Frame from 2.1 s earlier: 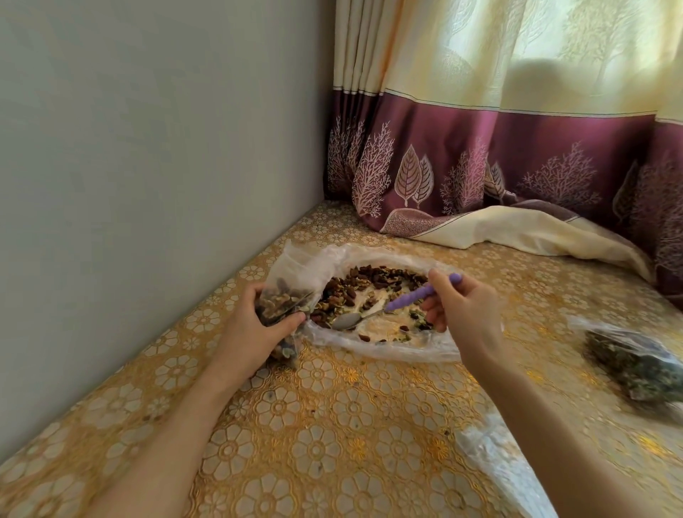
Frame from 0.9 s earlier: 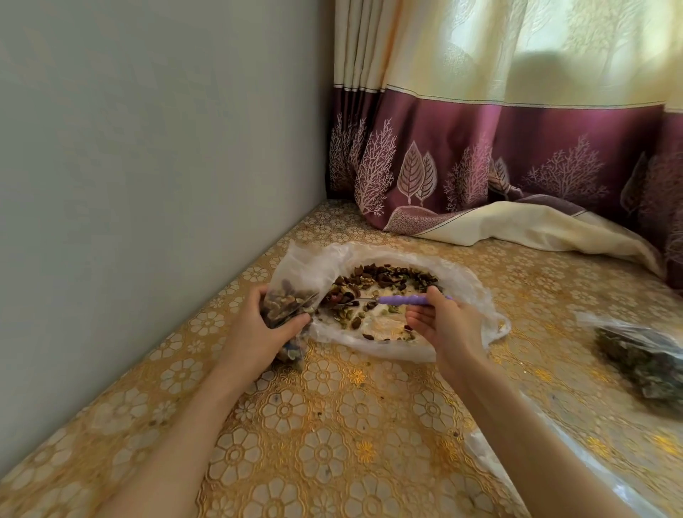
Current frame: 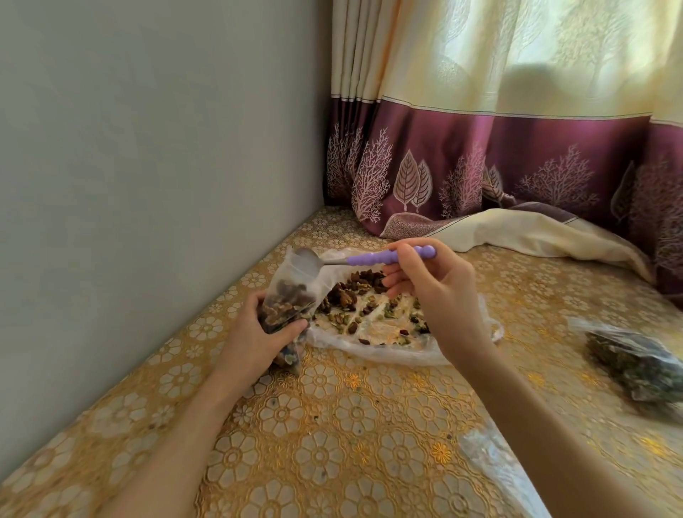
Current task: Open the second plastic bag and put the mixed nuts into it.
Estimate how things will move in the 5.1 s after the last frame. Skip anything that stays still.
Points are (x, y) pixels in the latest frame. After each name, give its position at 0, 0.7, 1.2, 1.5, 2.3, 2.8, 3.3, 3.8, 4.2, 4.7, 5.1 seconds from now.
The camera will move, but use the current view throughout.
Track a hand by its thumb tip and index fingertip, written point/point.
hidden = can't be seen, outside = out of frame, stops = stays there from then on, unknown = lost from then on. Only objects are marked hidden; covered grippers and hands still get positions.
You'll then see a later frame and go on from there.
spoon with purple handle: (363, 260) (402, 296) (385, 301) (405, 285) (372, 249) (409, 283) (374, 296) (394, 294) (400, 255) (367, 255) (402, 246)
clear zip bag of mixed nuts: (288, 308) (289, 308) (291, 307) (292, 308) (292, 307) (276, 306) (281, 308) (287, 308) (300, 309) (297, 310) (266, 299)
left hand: (307, 322)/(281, 295) (307, 322)/(281, 294) (308, 322)/(282, 295) (309, 322)/(283, 295) (308, 321)/(284, 294) (300, 311)/(274, 283) (306, 315)/(277, 284) (307, 321)/(287, 292) (313, 341)/(298, 301) (317, 341)/(300, 297) (295, 315)/(270, 285)
right hand: (401, 245)/(388, 253) (433, 272)/(420, 291) (415, 287)/(396, 306) (443, 270)/(428, 283) (412, 233)/(397, 243) (440, 256)/(423, 278) (394, 287)/(376, 298) (423, 291)/(410, 298) (442, 243)/(427, 256) (407, 242)/(395, 246) (445, 233)/(432, 247)

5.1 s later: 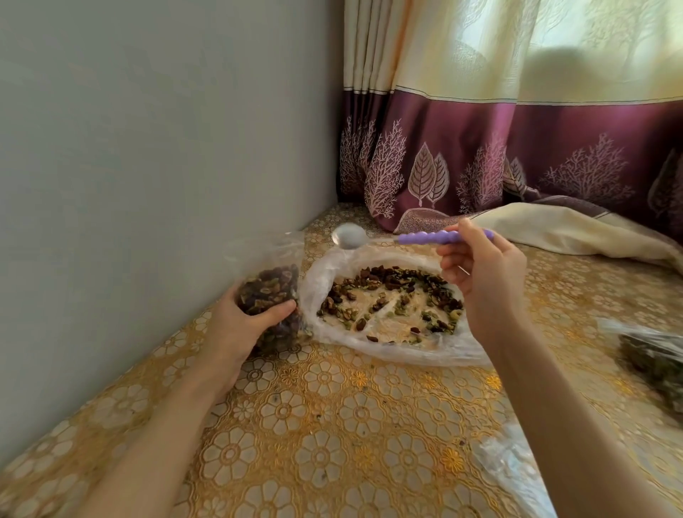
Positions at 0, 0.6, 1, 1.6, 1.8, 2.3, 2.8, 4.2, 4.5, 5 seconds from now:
spoon with purple handle: (412, 238) (404, 291) (380, 296) (397, 287) (407, 266) (386, 241) (414, 233) (411, 277) (425, 254) (376, 241)
clear zip bag of mixed nuts: (269, 293) (277, 298) (281, 300) (283, 301) (294, 308) (302, 310) stops
left hand: (298, 309)/(275, 278) (304, 312)/(278, 281) (306, 312)/(277, 281) (303, 304)/(289, 282) (310, 308)/(298, 287) (317, 314)/(309, 290) (316, 314)/(303, 288) stops
right hand: (458, 224)/(444, 239) (435, 267)/(425, 290) (404, 278)/(386, 295) (432, 279)/(419, 287) (450, 256)/(440, 263) (433, 215)/(416, 235) (460, 220)/(443, 229) (448, 278)/(434, 283) (473, 250)/(457, 259) (428, 227)/(410, 243)

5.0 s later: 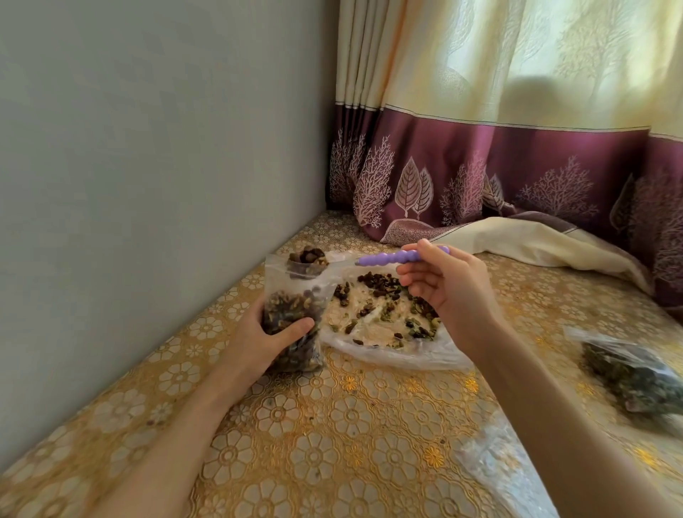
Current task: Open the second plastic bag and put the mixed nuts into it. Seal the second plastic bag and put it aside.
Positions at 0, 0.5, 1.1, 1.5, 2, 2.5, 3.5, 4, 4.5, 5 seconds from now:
spoon with purple handle: (371, 261) (407, 249) (452, 330) (540, 369) stops
clear zip bag of mixed nuts: (293, 316) (299, 312) (319, 319) (429, 338) (496, 368) (499, 394) (491, 399) (498, 406) (495, 405) (501, 410)
left hand: (313, 324)/(297, 293) (320, 327)/(303, 289) (336, 351)/(317, 311) (464, 389)/(435, 315) (515, 417)/(492, 336) (508, 402)/(505, 365) (477, 361)/(491, 367) (463, 355)/(474, 355) (460, 341)/(462, 339) (460, 345)/(466, 351)
right hand: (414, 243)/(398, 257) (458, 246)/(443, 249) (476, 322)/(472, 325) (501, 363)/(475, 340) (513, 382)/(511, 354) (514, 399)/(503, 367) (542, 385)/(508, 372) (555, 379)/(532, 367) (554, 366)/(533, 358) (558, 361)/(547, 365)

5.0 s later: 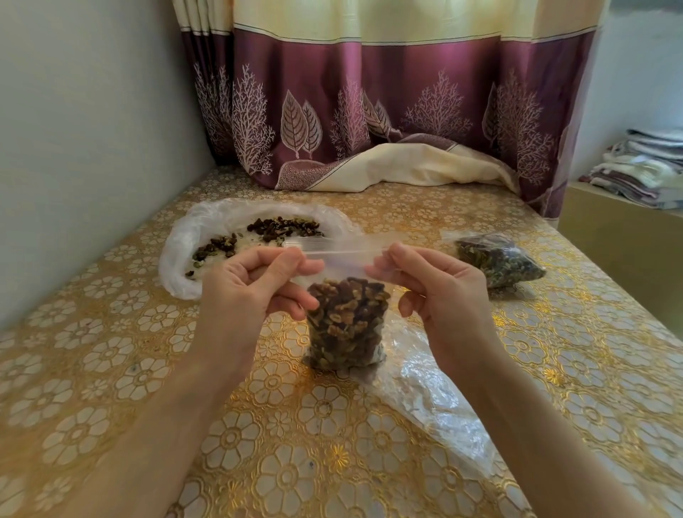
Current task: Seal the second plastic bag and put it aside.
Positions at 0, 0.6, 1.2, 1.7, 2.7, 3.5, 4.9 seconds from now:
left hand: (297, 254)/(309, 260) (303, 258)/(312, 259) (307, 257)/(315, 257) (316, 259)/(318, 258) (333, 267)/(336, 265) (350, 264)/(356, 267) (322, 258)/(311, 264)
right hand: (391, 249)/(382, 255) (388, 252)/(382, 255) (381, 256)/(381, 259) (388, 255)/(378, 258) (372, 262)/(372, 266) (362, 263)/(360, 262) (384, 259)/(384, 263)

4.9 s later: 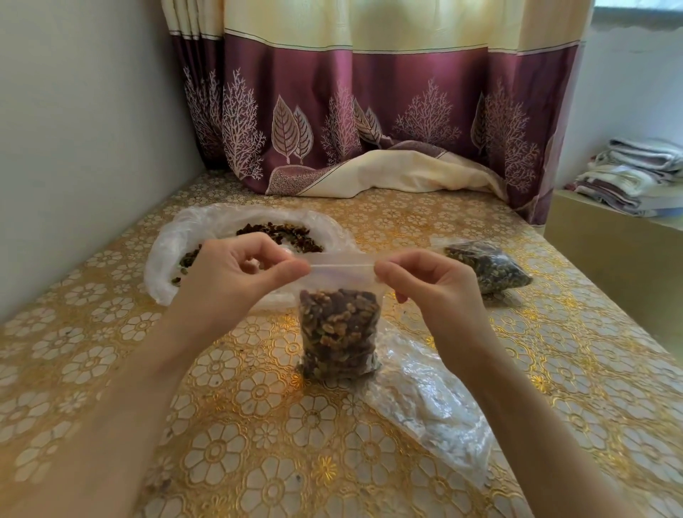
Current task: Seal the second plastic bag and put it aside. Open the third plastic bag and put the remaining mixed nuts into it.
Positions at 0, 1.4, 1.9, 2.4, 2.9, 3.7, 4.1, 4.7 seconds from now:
clear zip bag of mixed nuts: (339, 318) (430, 249) (428, 261) (434, 263) stops
empty clear zip bag: (427, 398) (427, 398) (402, 392) (349, 303) (346, 321) (356, 289) (352, 286) (352, 279)
left hand: (310, 267)/(299, 273) (378, 368)/(387, 317) (349, 340)/(369, 317) (317, 267)/(312, 228) (362, 297)/(347, 273) (345, 295)/(351, 321) (340, 295)/(344, 320) (340, 289)/(341, 314)
right hand: (372, 268)/(372, 272) (418, 254)/(429, 220) (412, 256)/(427, 236) (359, 257)/(345, 266) (351, 294)/(343, 287) (344, 306)/(336, 308) (342, 304)/(332, 304) (338, 302)/(332, 304)

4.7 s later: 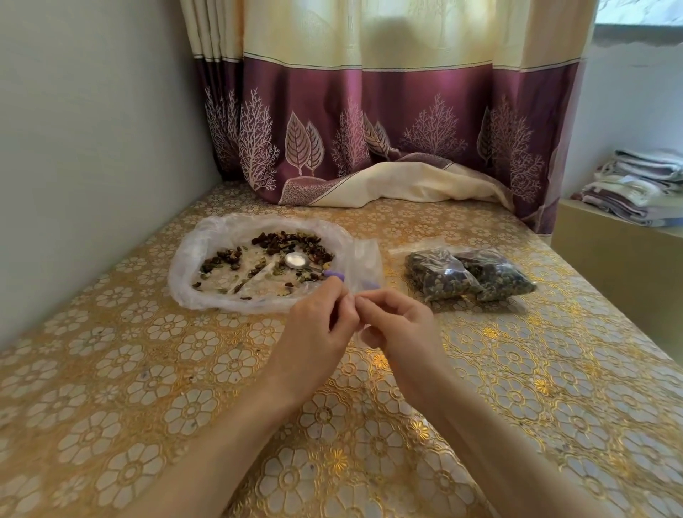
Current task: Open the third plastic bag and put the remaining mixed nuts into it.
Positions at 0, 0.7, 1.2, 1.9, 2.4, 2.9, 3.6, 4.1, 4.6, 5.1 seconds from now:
spoon with purple handle: (332, 273) (332, 273) (332, 273) (332, 273) (332, 273) (332, 273) (344, 251) (332, 248) (324, 233) (266, 242)
empty clear zip bag: (363, 282) (375, 259) (357, 279) (325, 275) (277, 272) (225, 269) (228, 281) (231, 283) (224, 283) (215, 284)
left hand: (350, 292)/(352, 316) (318, 259)/(310, 246) (299, 273)/(301, 276) (261, 229)/(252, 232) (317, 316)/(307, 228) (258, 273)/(247, 246) (259, 278)/(249, 263) (265, 282)/(250, 264) (257, 277)/(243, 259) (250, 275)/(239, 261)
right hand: (349, 305)/(343, 306) (409, 270)/(402, 272) (398, 284)/(409, 284) (376, 289)/(377, 253) (285, 284)/(285, 255) (354, 289)/(370, 272) (375, 238)/(362, 249) (353, 248)/(347, 242) (359, 229)/(347, 226) (303, 234)/(285, 228)

